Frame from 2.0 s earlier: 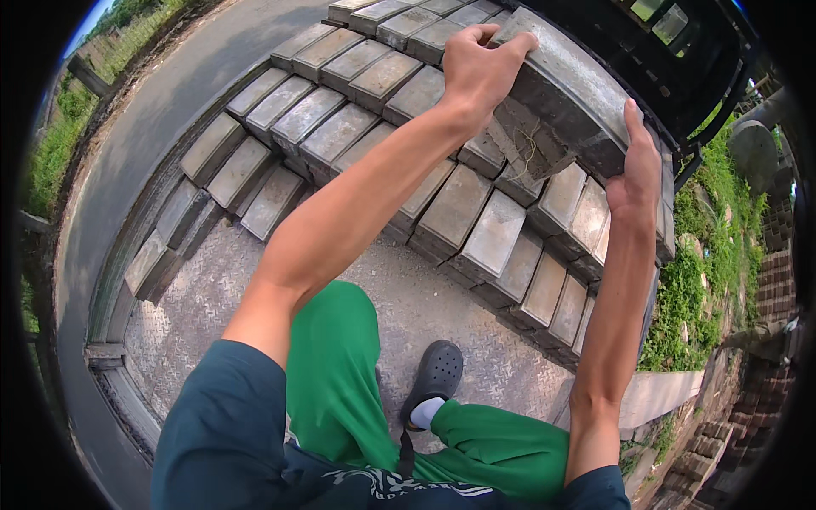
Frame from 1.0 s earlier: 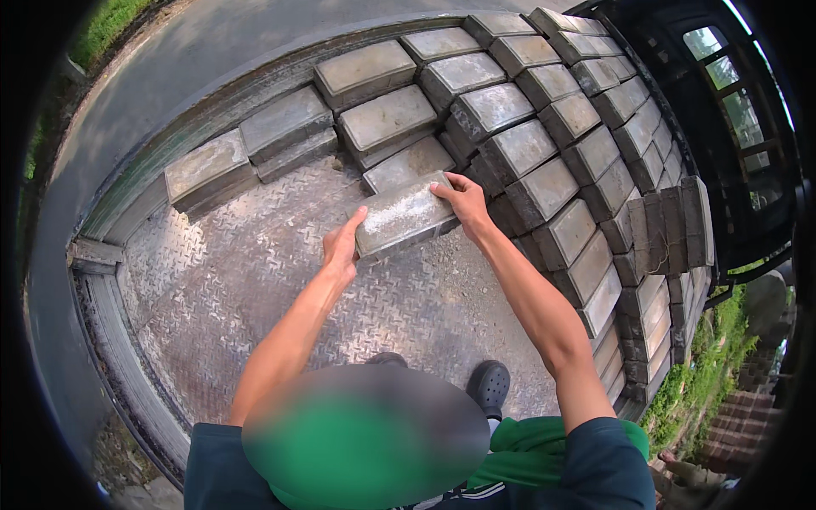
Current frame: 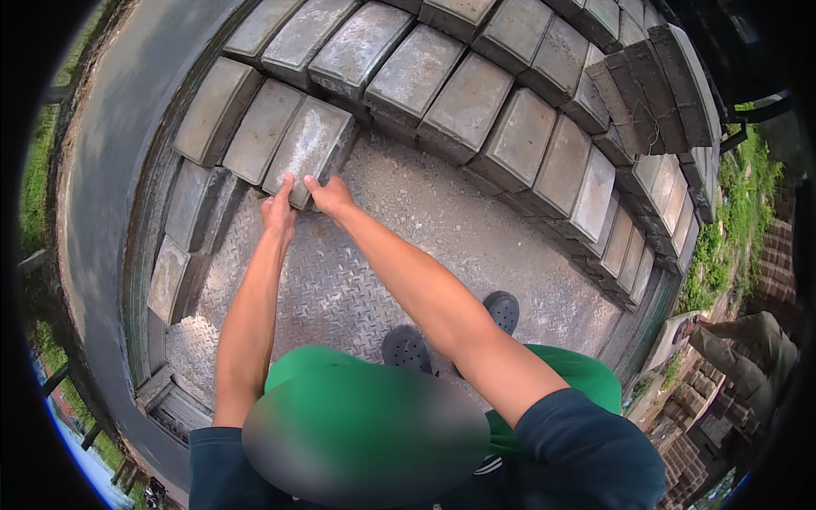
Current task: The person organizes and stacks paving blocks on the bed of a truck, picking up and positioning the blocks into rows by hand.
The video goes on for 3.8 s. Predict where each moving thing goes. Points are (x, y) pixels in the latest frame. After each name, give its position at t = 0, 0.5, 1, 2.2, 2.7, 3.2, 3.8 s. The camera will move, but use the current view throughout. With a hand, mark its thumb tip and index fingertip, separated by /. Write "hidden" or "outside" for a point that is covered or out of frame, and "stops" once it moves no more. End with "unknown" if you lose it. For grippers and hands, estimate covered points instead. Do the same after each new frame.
white-stained gray paving block: (310, 149) (321, 146) (326, 144) (317, 138) (308, 147) stops
left hand: (289, 175)/(292, 182) (306, 170)/(311, 179) (300, 168)/(316, 181) (296, 218)/(297, 177) (168, 306)/(154, 313) (164, 285)/(164, 288) (152, 275)/(150, 294)
right hand: (306, 179)/(327, 178) (321, 171)/(336, 183) (312, 188)/(331, 194) (315, 180)/(320, 151) (303, 218)/(327, 183) (334, 231)/(367, 203) (469, 364)/(479, 361)

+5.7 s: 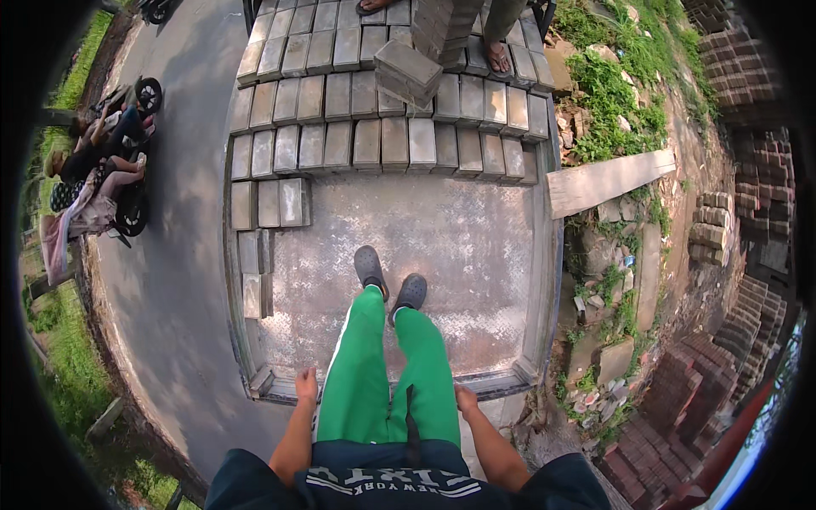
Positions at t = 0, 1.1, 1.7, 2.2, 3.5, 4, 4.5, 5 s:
gray paving block: (408, 66) (408, 66) (408, 66) (408, 66) (449, 173) (456, 167) (444, 154) (442, 147)
left hand: (307, 372)/(307, 374) (303, 370)/(315, 381) (301, 368)/(312, 376) (342, 374)/(352, 381) (436, 183)/(437, 199) (442, 192)/(454, 198) (438, 169)/(436, 180) (433, 159)/(438, 169)
right hand: (450, 386)/(446, 390) (457, 358)/(456, 361) (454, 289)/(462, 292) (426, 101)/(456, 81) (440, 193)/(465, 178) (445, 185)/(470, 173) (443, 185)/(460, 163) (450, 170)/(449, 175)

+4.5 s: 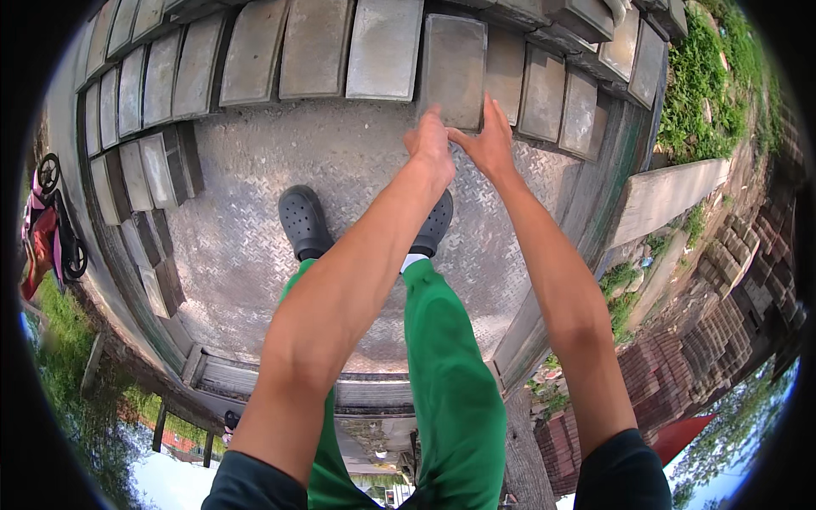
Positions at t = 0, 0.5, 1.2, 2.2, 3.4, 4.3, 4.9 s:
gray paving block: (453, 71) (451, 55) stops
brownish-gray paving block: hidden hidden hidden hidden (224, 279) (409, 286) (522, 280)
left hand: (432, 102)/(426, 118) (424, 78)/(433, 96) (331, 234)/(332, 244) unknown
right hand: (437, 137)/(485, 94) (461, 106)/(457, 110) (410, 33)/(427, 55) unknown

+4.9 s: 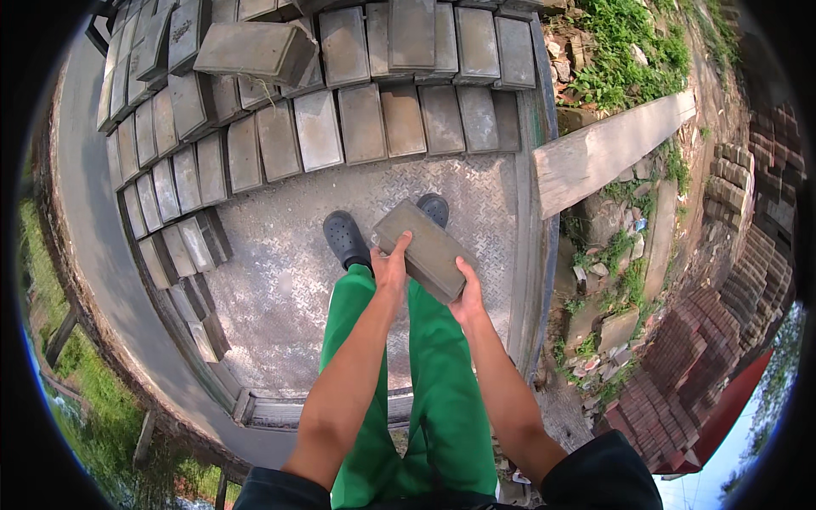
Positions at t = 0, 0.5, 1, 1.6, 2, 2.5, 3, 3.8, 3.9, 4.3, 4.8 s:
brownish-gray paving block: (425, 250) (428, 144) (413, 127) (410, 118) stops
gray paving block: (249, 51) (249, 51) (249, 51) (249, 51) (249, 51) (249, 51) (256, 51) (354, 188) (378, 202) (473, 176) (502, 183)
left hand: (409, 232)/(388, 242) (380, 273)/(378, 278) (402, 284)/(398, 289) (397, 307)/(397, 310) (389, 296)/(383, 294) (252, 223)/(266, 236) (189, 70)/(176, 74) (253, 267)/(247, 259) (262, 266)/(255, 259) (532, 166)/(503, 165) (497, 224)/(479, 211)
right hand: (461, 257)/(448, 257) (444, 159)/(455, 169) (434, 150)/(441, 158) (415, 139)/(435, 133) (408, 164)/(432, 133) (394, 165)/(405, 159) (253, 77)/(245, 13) (335, 214)/(384, 160) (363, 226)/(411, 178) (465, 207)/(497, 188) (485, 192)/(522, 193)

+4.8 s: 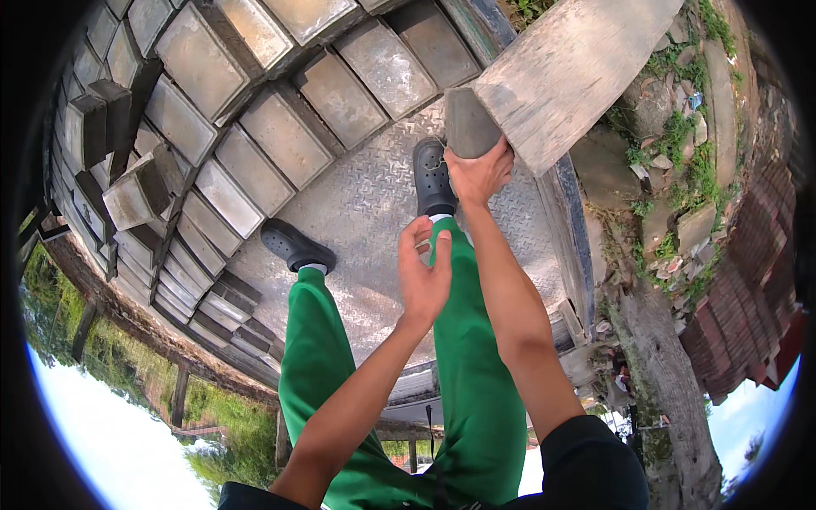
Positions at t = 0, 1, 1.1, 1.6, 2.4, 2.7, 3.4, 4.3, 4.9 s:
gray paving block: (472, 125) (466, 88) (468, 87) (472, 101) (480, 104) (476, 102) (477, 102) (468, 78) (447, 38)
left hand: (449, 228)/(424, 211) (499, 157)/(477, 141) (500, 156)/(479, 141) (489, 150)/(481, 158) (399, 257)/(395, 245) (408, 245)/(411, 244) (420, 135)/(395, 89) (420, 103)/(389, 42) (396, 312)/(351, 266)
right hand: (448, 151)/(502, 132) (450, 126)/(486, 93) (451, 126)/(488, 94) (473, 194)/(493, 176) (495, 133)/(497, 136) (499, 123)/(502, 119) (495, 127)/(498, 124) (490, 104)/(491, 100) (487, 54)/(467, 55)

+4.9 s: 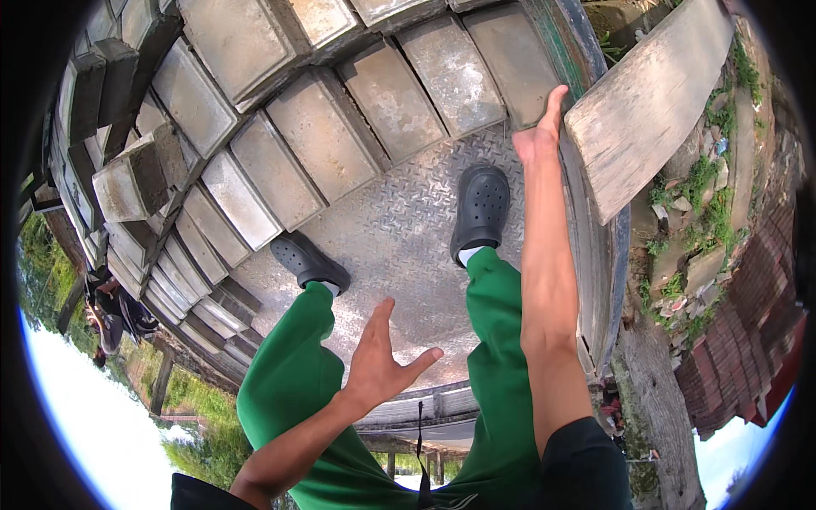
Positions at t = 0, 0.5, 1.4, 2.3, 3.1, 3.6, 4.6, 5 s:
gray paving block: (516, 64) (539, 61) (539, 61) (539, 61) hidden hidden hidden hidden
pale gray paving block: (127, 185) (127, 185) (130, 185) (309, 335) (250, 284) (253, 279) (251, 285) (248, 291)
left hand: (440, 369)/(391, 311) (430, 357)/(427, 337) (286, 341)/(296, 330) (302, 427)/(310, 412) (330, 439)/(336, 426) (253, 291)/(273, 295) (267, 310)/(278, 301) (242, 325)/(256, 312)
right hand: (566, 91)/(536, 87) (547, 89)/(550, 118) (158, 213)/(118, 151) (309, 359)/(327, 314) (257, 299)/(264, 274) (263, 289)/(272, 265) (255, 300)/(259, 270) (254, 308)/(258, 287)

